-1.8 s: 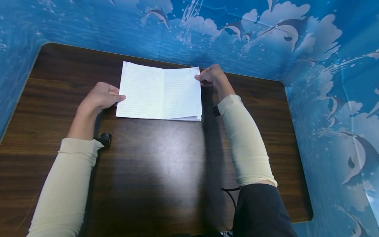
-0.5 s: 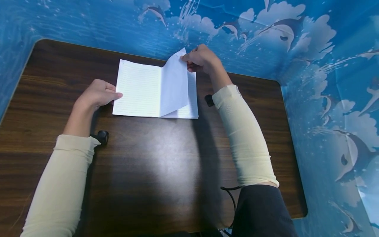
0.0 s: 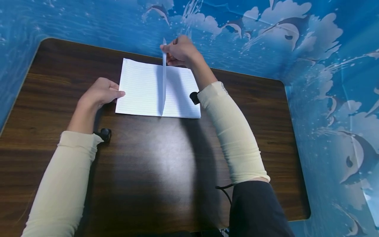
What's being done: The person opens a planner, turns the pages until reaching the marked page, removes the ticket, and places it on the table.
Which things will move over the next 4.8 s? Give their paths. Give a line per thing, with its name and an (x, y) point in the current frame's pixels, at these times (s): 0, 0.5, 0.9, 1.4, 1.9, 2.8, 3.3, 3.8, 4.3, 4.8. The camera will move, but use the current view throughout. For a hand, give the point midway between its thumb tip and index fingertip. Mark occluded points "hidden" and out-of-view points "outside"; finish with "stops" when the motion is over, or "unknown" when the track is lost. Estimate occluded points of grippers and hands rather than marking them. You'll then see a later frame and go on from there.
right hand: (157, 50) (131, 57) (124, 70) (123, 72) (127, 78) (177, 69) (191, 75) (188, 78) (189, 79) (189, 81)

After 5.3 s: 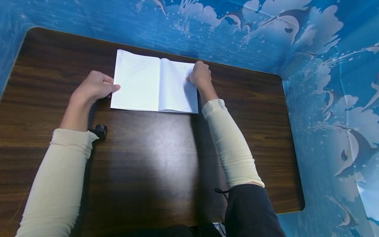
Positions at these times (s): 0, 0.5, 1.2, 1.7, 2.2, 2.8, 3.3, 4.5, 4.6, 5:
right hand: (187, 74) (185, 76) (185, 79) (188, 79) (191, 76) (188, 68) (175, 55) (128, 53) (125, 55) (118, 64)

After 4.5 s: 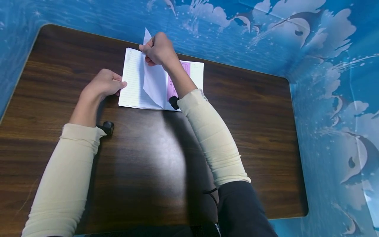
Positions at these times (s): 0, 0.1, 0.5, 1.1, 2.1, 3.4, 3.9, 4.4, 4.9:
right hand: (137, 52) (134, 53) (127, 62) (124, 71) (124, 75) (183, 68) stops

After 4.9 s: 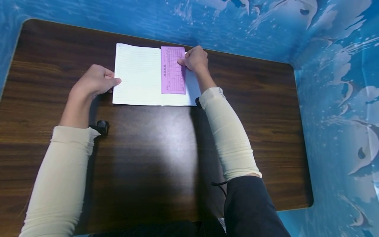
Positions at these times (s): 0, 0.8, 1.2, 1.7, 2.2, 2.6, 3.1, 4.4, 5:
pink paper ticket: (174, 70) (177, 68) (197, 60) (230, 67) (231, 79) (231, 78) (230, 78) (235, 74) (235, 74)
right hand: (177, 60) (181, 59) (201, 50) (235, 59) (238, 72) (239, 71) (235, 69) (195, 62) (198, 60)

